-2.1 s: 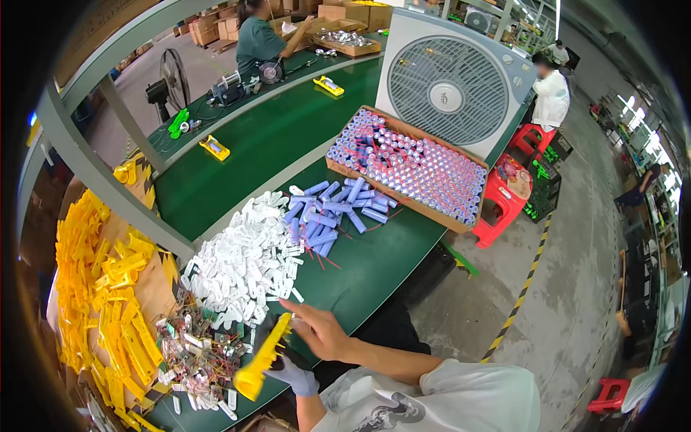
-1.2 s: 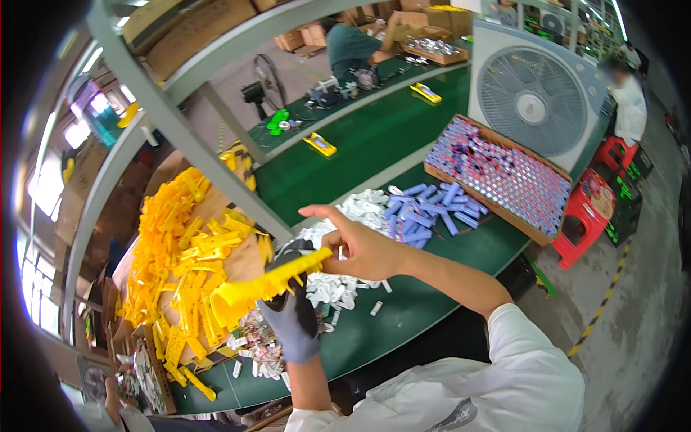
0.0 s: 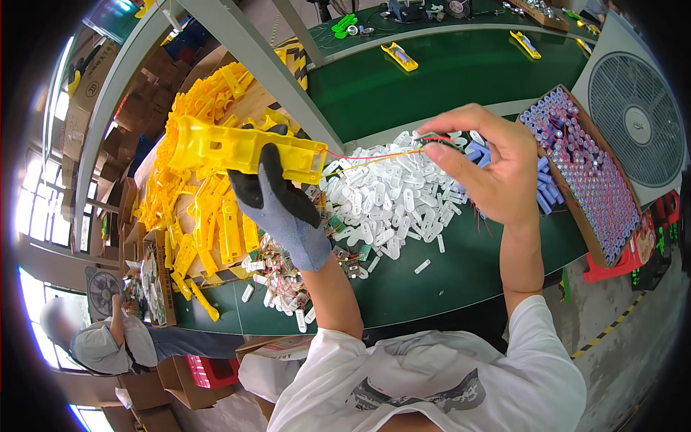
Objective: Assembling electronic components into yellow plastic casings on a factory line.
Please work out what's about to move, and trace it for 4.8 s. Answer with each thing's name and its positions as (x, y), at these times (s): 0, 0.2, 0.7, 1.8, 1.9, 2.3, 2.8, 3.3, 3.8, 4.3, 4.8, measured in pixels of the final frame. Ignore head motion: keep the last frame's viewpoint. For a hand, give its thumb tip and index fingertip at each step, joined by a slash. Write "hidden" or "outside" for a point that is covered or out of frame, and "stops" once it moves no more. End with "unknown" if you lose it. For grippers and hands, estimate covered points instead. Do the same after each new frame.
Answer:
yellow plastic casing: (248, 151) (275, 130) (411, 155) (392, 157) (401, 157) (412, 162) (402, 154) (407, 157) (405, 153) (397, 151) (357, 131)
green circuit board with wires: (437, 141) (436, 136) (439, 124) (418, 141) (414, 137) (417, 132) (403, 127) (407, 131) (402, 127) (395, 124) (337, 116)
left hand: (263, 151)/(248, 134) (300, 139)/(283, 116) (418, 162)/(426, 151) (372, 148)/(353, 106) (371, 147)/(358, 102) (396, 146)/(387, 101) (390, 142)/(364, 96) (392, 139)/(372, 95) (391, 141)/(352, 89) (378, 142)/(345, 95) (332, 130)/(292, 107)
right hand: (433, 150)/(434, 128) (429, 144)/(429, 125) (432, 125)/(435, 106) (414, 143)/(417, 121) (412, 143)/(415, 125) (422, 135)/(423, 117) (440, 114)/(436, 117) (422, 126)/(431, 140) (418, 122)/(422, 138) (410, 120)/(406, 130) (387, 179)/(375, 117)

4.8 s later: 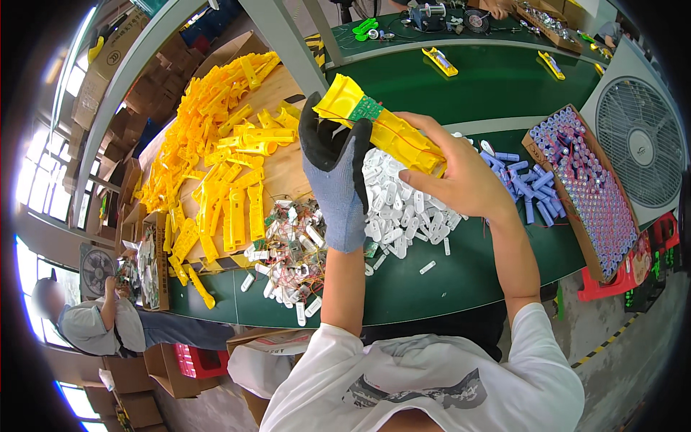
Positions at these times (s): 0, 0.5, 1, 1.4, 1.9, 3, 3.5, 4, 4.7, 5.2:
yellow plastic casing: (383, 127) (420, 143) (426, 144) (447, 190) (452, 219) (436, 293) stops
green circuit board with wires: (365, 111) (397, 137) (397, 135) hidden hidden hidden hidden hidden hidden hidden
small white plastic strip: hidden hidden hidden hidden hidden hidden (455, 243) (460, 251) (465, 284) (466, 281)
left hand: (360, 124)/(321, 98) (371, 142)/(368, 143) (352, 198)/(315, 136) (439, 208)/(437, 190) (431, 237)/(435, 214) (421, 304)/(423, 293) (428, 306)/(430, 296) stops
right hand: (407, 177)/(400, 117) (452, 183)/(428, 130) (455, 176)/(447, 134) (457, 211)/(440, 166) (473, 235)/(452, 199) (441, 239)/(450, 222) (457, 248)/(460, 238) (468, 247)/(466, 240) (472, 286)/(474, 280) (473, 303)/(463, 288)

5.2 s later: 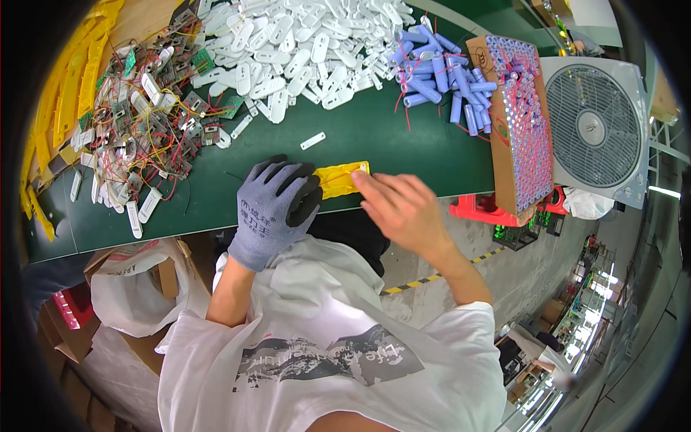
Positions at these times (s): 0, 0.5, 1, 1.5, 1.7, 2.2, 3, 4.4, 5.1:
yellow plastic casing: (329, 180) (332, 179) (322, 178) (322, 183) (321, 182) (314, 184) (321, 182) (286, 190) (250, 181)
green circuit board with wires: hidden hidden hidden hidden hidden (293, 194) (299, 187) (275, 181) (245, 159)
small white plastic strip: (364, 170) (365, 174) hidden hidden hidden hidden hidden hidden (271, 237)
purple battery with wires: hidden (423, 95) (339, 178) (333, 180) (330, 180) (328, 182) (333, 178) (317, 208) (259, 206)
left hand: (309, 197)/(315, 180) (311, 191)/(313, 179) (303, 193)/(308, 176) (305, 193)/(305, 178) (304, 193)/(308, 179) (304, 195)/(306, 179) (307, 199)/(312, 173) (303, 216)/(261, 174) (246, 169)/(216, 135)
right hand: (369, 200)/(361, 179) (425, 94)/(429, 82) (338, 189)/(347, 172) (340, 187)/(340, 179) (338, 189)/(341, 181) (336, 191)/(341, 185) (340, 187)/(342, 180) (309, 221)/(339, 189) (325, 92)/(324, 69)

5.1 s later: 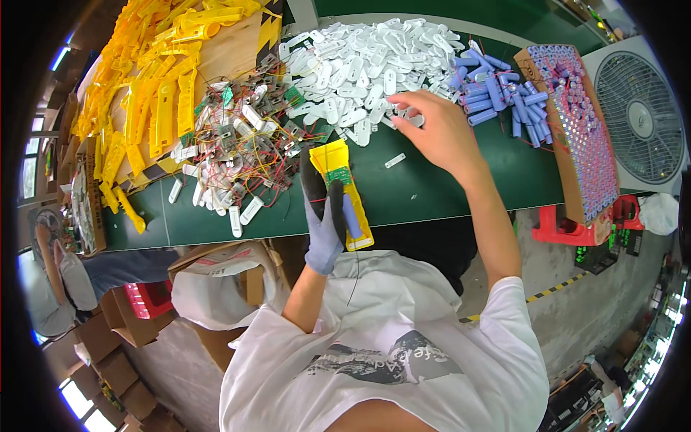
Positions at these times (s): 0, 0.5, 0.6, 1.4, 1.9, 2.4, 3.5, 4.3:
yellow plastic casing: (343, 194) (357, 192) (356, 193) (347, 199) (334, 198) (332, 198) (338, 192) outside
white oval plastic piece: hidden (388, 115) (385, 112) (378, 179) (359, 177) (356, 185) (364, 177) hidden
left hand: (340, 184)/(313, 156) (346, 182)/(324, 151) (348, 183)/(328, 150) (341, 180)/(345, 165) (335, 181)/(335, 167) (338, 184)/(338, 174) (337, 176)/(334, 154) outside
right hand: (401, 119)/(398, 99) (391, 117)/(390, 104) (389, 120)/(389, 109) (365, 187)/(367, 196) (352, 195)/(356, 173) (357, 203)/(356, 168) (372, 194)/(363, 165) (371, 232)/(366, 225)

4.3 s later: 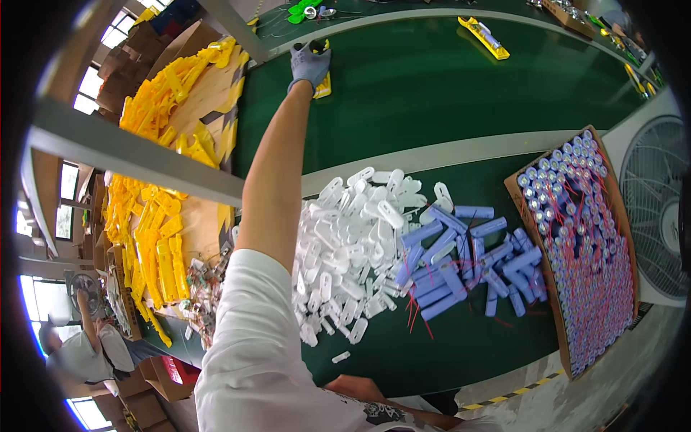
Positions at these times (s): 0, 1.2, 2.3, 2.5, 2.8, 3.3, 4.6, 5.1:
yellow plastic casing: hidden (191, 239) (382, 374) (384, 382) (388, 390) (327, 372) (308, 368) (356, 388)
purple battery with wires: (439, 307) (439, 307) (408, 319) stops
green circuit board with wires: hidden hidden hidden hidden hidden (286, 324) (356, 414) (360, 398)
left hand: (333, 49)/(322, 46) (197, 252)/(176, 241) (375, 392)/(368, 361) (381, 402)/(375, 372) (382, 406)/(378, 384) (327, 386)/(324, 369) (290, 366)/(318, 354) (346, 402)/(352, 382)
right hand: (328, 395)/(324, 390) (328, 376)/(327, 373) (408, 321)/(407, 310) (367, 335)/(361, 326) (315, 345)/(308, 335) (270, 323)/(276, 319) (352, 411)/(358, 410) (354, 377)/(339, 375)

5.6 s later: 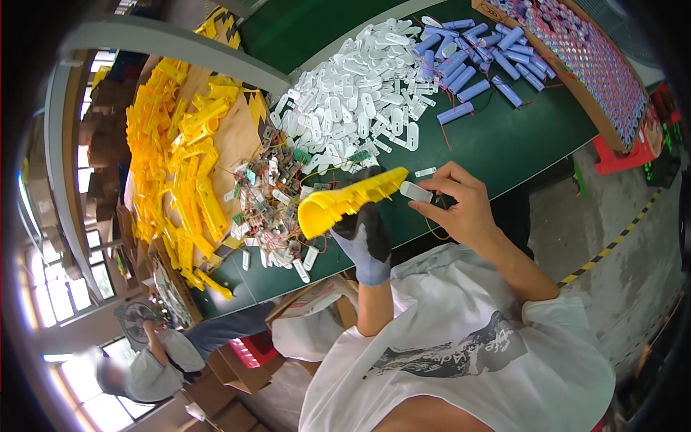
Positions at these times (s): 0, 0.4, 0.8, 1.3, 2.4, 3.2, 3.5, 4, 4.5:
yellow plastic casing: (351, 200) (377, 231) (363, 211) (366, 206) (328, 197) (282, 199) (286, 194) (292, 195) (359, 211)
green circuit board with wires: (443, 205) (445, 216) (448, 229) (447, 231) (439, 241) (434, 194) (433, 204) (434, 224) hidden
left hand: (365, 207)/(344, 184) (380, 227)/(361, 207) (370, 227)/(361, 195) (376, 212)/(362, 169) (320, 204)/(325, 185) (268, 216)/(276, 184) (270, 213)/(282, 181) (280, 207)/(290, 182) (362, 204)/(358, 189)
right hand: (419, 205)/(425, 191) (408, 211)/(417, 204) (417, 215)/(408, 190) (416, 212)/(426, 213) (425, 228)/(408, 192) (439, 205)/(443, 153) (440, 212)/(436, 180) (436, 229)/(433, 216) (400, 186)/(418, 199)

